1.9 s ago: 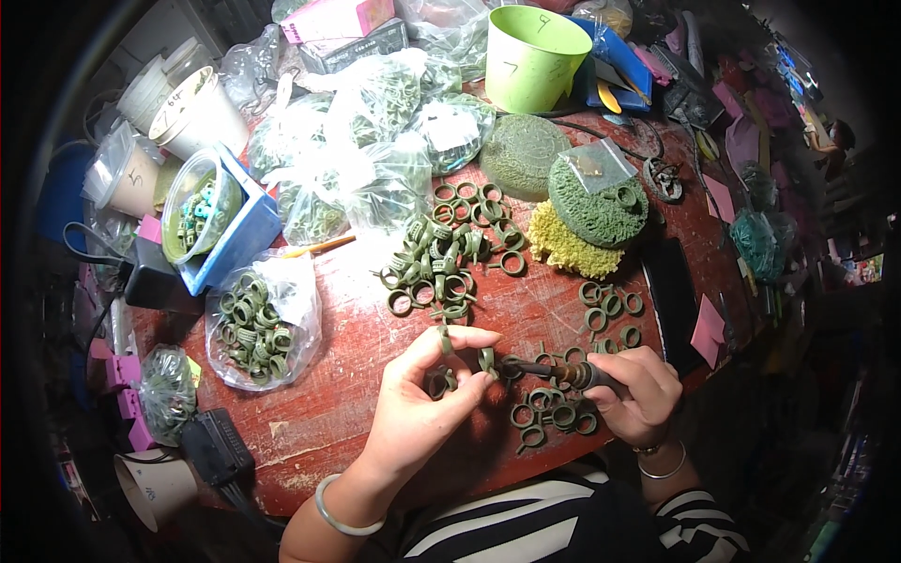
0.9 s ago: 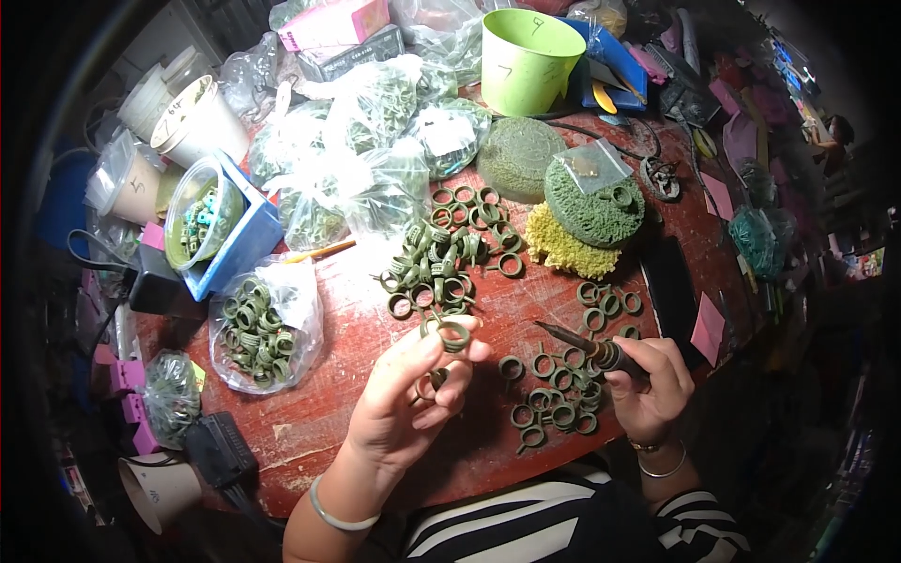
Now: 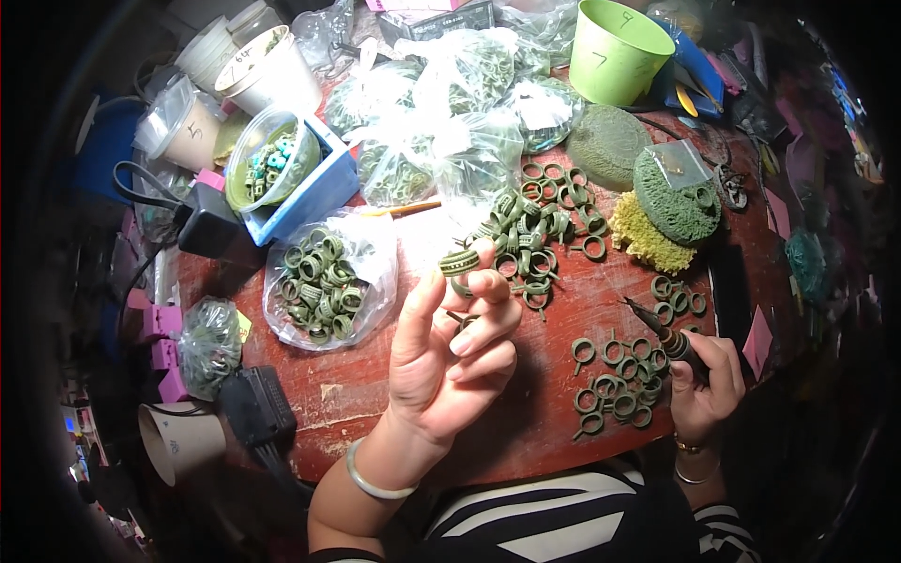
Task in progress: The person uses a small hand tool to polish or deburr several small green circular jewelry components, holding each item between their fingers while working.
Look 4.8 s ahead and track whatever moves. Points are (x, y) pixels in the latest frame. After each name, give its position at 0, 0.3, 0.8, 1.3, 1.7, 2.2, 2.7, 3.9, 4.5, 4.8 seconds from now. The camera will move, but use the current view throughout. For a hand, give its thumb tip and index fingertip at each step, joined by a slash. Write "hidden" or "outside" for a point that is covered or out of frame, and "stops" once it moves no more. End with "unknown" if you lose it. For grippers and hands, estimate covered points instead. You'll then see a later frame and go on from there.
soldering iron with dark handle: (673, 342) (672, 343) (693, 299) (699, 297) (644, 356) (632, 361) stops
green wax ring: (459, 262) (456, 261) (531, 328) (550, 349) (552, 346) (555, 347) (555, 348) hidden (559, 349) (560, 348)
green wax ring: (463, 322) (461, 323) (514, 368) (523, 376) (534, 381) (533, 382) (533, 382) hidden (534, 381) (534, 381)
left hand: (419, 268)/(487, 243) (420, 267)/(481, 241) (501, 331)/(546, 316) (523, 333)/(566, 351) (525, 326)/(572, 353) stops
right hand: (668, 361)/(689, 329) (665, 361)/(687, 330) (696, 327)/(711, 305) (699, 330)/(714, 308) (647, 376)/(667, 341) (637, 380)/(657, 346) stops

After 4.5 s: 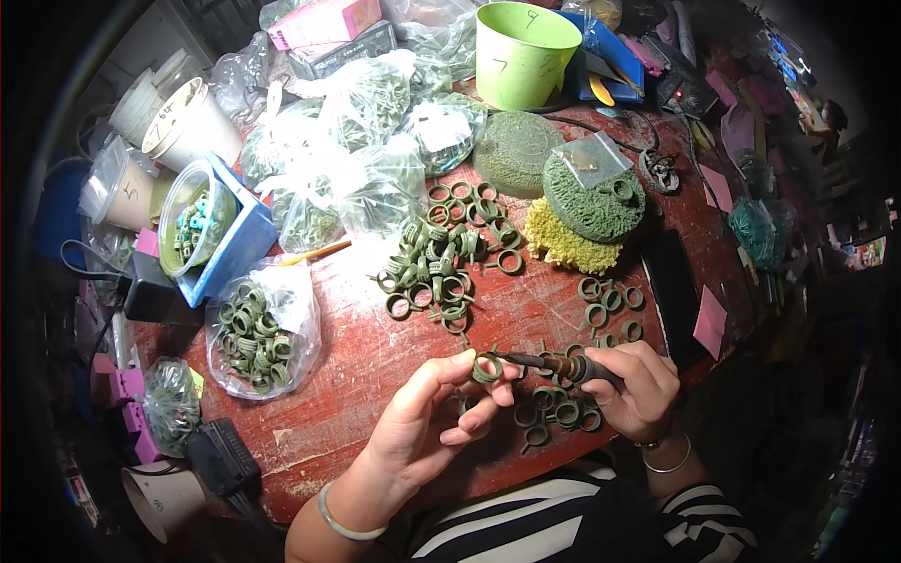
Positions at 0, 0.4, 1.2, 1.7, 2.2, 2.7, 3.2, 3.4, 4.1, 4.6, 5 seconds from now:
soldering iron with dark handle: (572, 366) (570, 366) (574, 364) (580, 365) (579, 363) (582, 359) (598, 347) (598, 343) (597, 335) stops
green wax ring: (487, 369) (487, 368) (486, 366) (488, 367) (482, 359) (494, 366) (396, 401) (322, 417) (304, 422) stops
green wax ring: hidden hidden hidden hidden hidden hidden (352, 376) (285, 405) (281, 412) (246, 432) (270, 418)
green wax ring: (466, 404) (465, 404) (464, 403) (461, 401) (464, 401) (463, 401) (354, 425) (297, 448) (284, 445) (274, 442) (274, 442)
right hand: (577, 384)/(594, 347) (578, 382)/(593, 348) (580, 383)/(597, 346) (583, 384)/(602, 344) (582, 383)/(600, 344) (584, 379)/(604, 340) (599, 364)/(618, 334) (599, 362)/(615, 333) (604, 351)/(614, 328) stops

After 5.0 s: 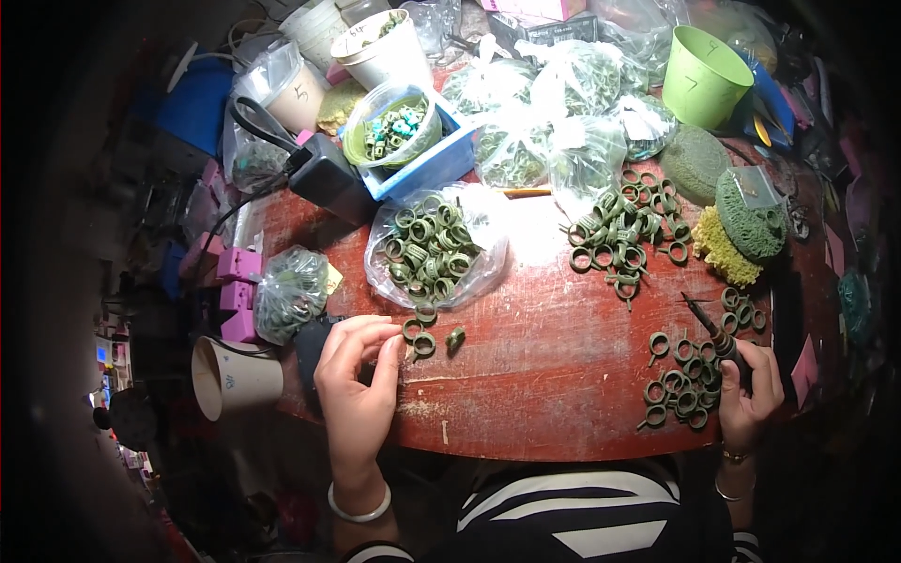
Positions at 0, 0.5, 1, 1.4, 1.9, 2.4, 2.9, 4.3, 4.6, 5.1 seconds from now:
green wax ring: (425, 315) (425, 314) (373, 294) (376, 284) (398, 298) (396, 295) (373, 285) hidden (387, 310) (393, 305)
green wax ring: hidden hidden hidden hidden hidden hidden hidden (397, 281) (381, 278) (381, 255)
left hand: (395, 338)/(394, 326) (419, 317)/(413, 313) (330, 303)/(369, 272) (346, 288)/(366, 258) (431, 292)/(414, 265) (416, 297)/(397, 266) (353, 296)/(373, 261) (373, 289)/(377, 279) (352, 285)/(376, 269) (356, 267)/(386, 244)

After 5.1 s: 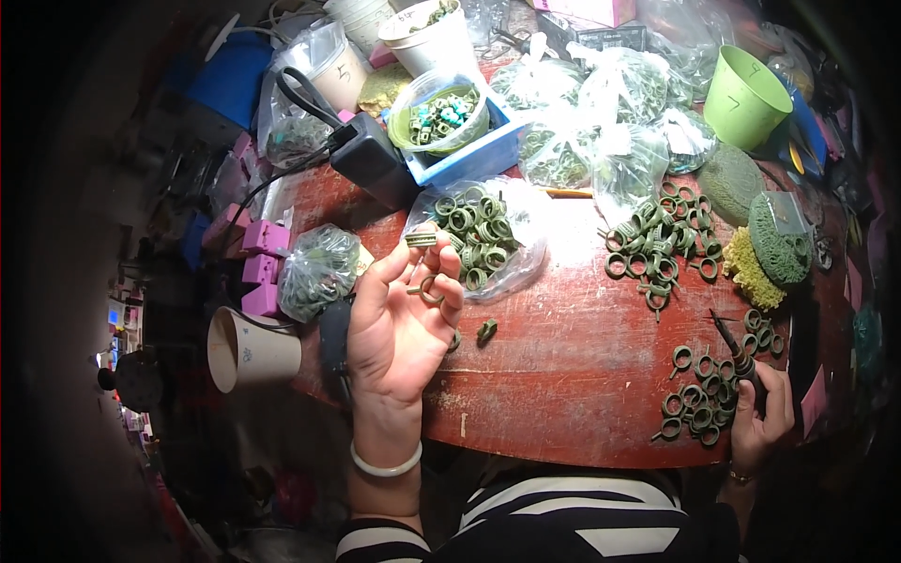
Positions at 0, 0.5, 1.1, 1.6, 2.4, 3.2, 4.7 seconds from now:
soldering iron with dark handle: (742, 363) (742, 363) (743, 366) (742, 367) (739, 363) hidden (715, 382)
green wax ring: (429, 291) (431, 291) (412, 280) (436, 284) (431, 284) (424, 276) (632, 360)
green wax ring: (421, 239) (420, 243) hidden hidden hidden (414, 222) (655, 346)
left hand: (395, 249)/(427, 229) (393, 251)/(427, 231) (412, 237)/(420, 235) (472, 266)/(461, 264) (468, 271)/(461, 264) (389, 230)/(421, 199) (642, 329)/(659, 317)

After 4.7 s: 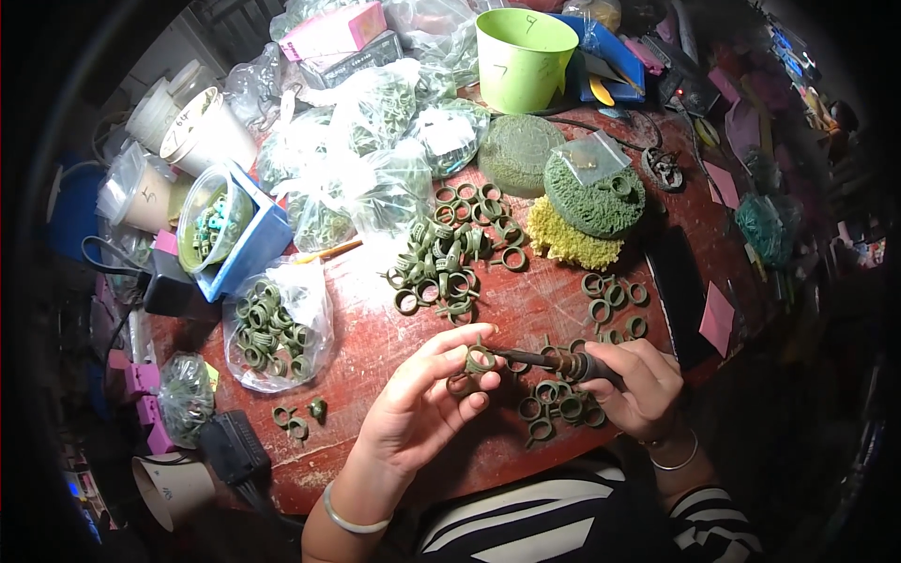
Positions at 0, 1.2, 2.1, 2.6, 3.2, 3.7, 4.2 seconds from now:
soldering iron with dark handle: (570, 365) (566, 365) (567, 367) (568, 368) (585, 361) (701, 263) (696, 259)

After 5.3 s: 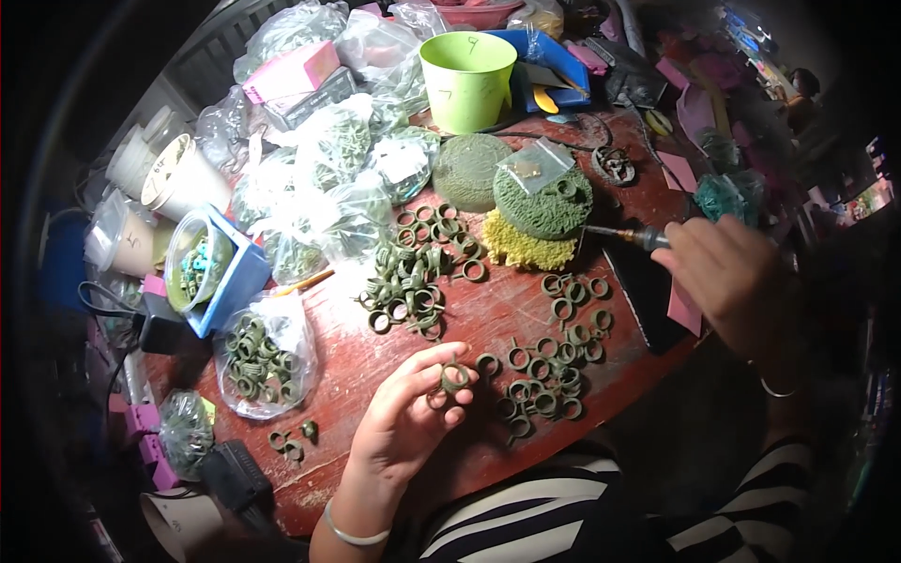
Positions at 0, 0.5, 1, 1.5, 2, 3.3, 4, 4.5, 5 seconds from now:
soldering iron with dark handle: (648, 238) (575, 366) (567, 376) (565, 377) (566, 378) (541, 374) (540, 375) (542, 376) (549, 376)
green wax ring: (438, 400) (442, 405) (451, 410) (452, 411) (453, 411) hidden hidden hidden hidden
green wax ring: (455, 377) (465, 385) (475, 391) (476, 391) (477, 389) (457, 386) stops
left hand: (428, 373)/(452, 348) (439, 378)/(461, 352) (452, 386)/(471, 355) (452, 387)/(473, 357) (454, 385)/(475, 355) (430, 375)/(458, 354) unknown
right hand: (671, 260)/(682, 248) (620, 381)/(626, 342) (610, 389)/(617, 354) (607, 390)/(614, 356) (607, 390)/(616, 360) (538, 393)/(565, 369) stops

